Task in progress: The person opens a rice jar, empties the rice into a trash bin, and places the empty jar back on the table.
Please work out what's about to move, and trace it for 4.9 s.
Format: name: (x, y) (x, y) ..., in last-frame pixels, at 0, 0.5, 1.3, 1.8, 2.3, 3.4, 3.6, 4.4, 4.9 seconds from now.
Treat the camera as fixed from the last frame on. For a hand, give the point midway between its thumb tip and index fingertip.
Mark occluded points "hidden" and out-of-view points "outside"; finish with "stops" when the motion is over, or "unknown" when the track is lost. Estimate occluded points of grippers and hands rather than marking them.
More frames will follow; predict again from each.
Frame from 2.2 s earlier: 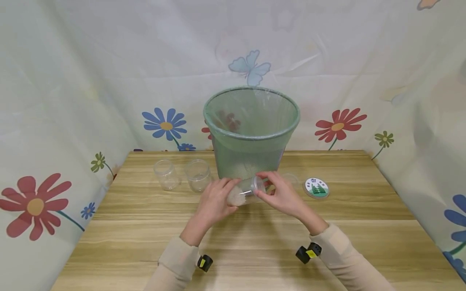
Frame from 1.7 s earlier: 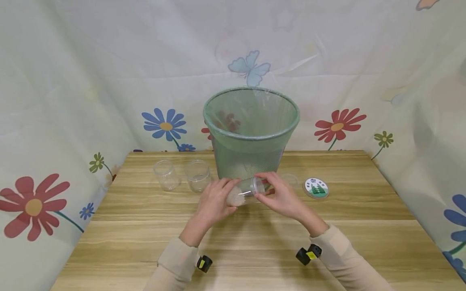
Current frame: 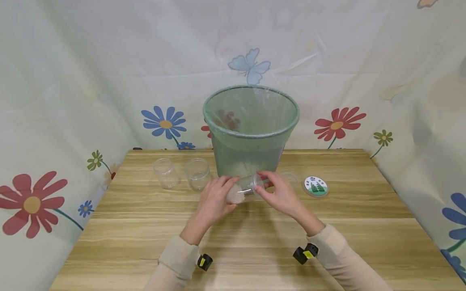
clear round jar lid: (258, 183) (259, 184) (258, 188) (259, 188) (261, 187) (260, 188) (260, 186) (262, 187) (260, 192)
right hand: (259, 179) (258, 183) (258, 187) (258, 186) (259, 185) (258, 189) (258, 186) (259, 186) (259, 193)

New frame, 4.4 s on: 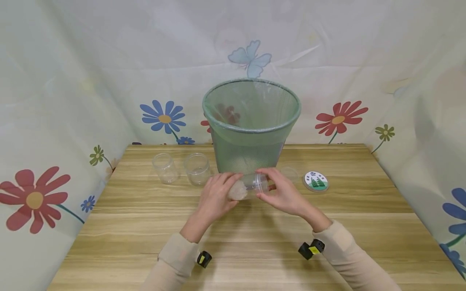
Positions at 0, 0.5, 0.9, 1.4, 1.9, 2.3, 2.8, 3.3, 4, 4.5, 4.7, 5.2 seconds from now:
clear plastic rice jar: (246, 187) (244, 190) (241, 189) (239, 186) (233, 187) (231, 187) (229, 188) (228, 188) (226, 187) (218, 180) (213, 177) (202, 168)
clear round jar lid: (262, 183) (260, 188) (262, 186) (272, 184) (281, 188) (286, 189) (290, 193) stops
left hand: (243, 188) (242, 190) (240, 190) (235, 187) (230, 188) (227, 188) (227, 189) (226, 189) (224, 188) (216, 182) (211, 179) (200, 171)
right hand: (259, 182) (259, 189) (260, 187) (268, 184) (278, 186) (282, 188) (287, 191) (287, 193) (287, 190) (292, 179) (294, 173) (300, 157)

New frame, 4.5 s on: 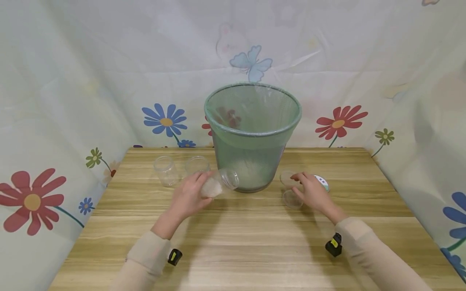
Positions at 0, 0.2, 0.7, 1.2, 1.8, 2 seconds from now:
clear plastic rice jar: (219, 183) (214, 180) (203, 171) (192, 159) (180, 139) (177, 132)
left hand: (217, 184) (212, 181) (201, 173) (192, 160) (179, 142) (177, 136)
right hand: (293, 182) (295, 176) (300, 160) (303, 140) (306, 116) (306, 109)

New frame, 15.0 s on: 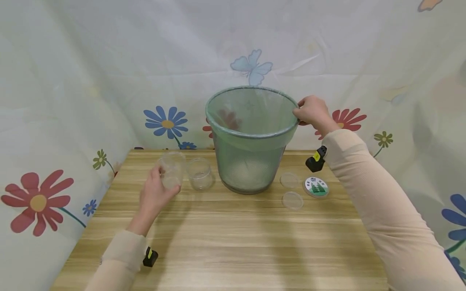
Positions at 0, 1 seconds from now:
clear plastic rice jar: (172, 171) (177, 182)
left hand: (176, 177) (183, 188)

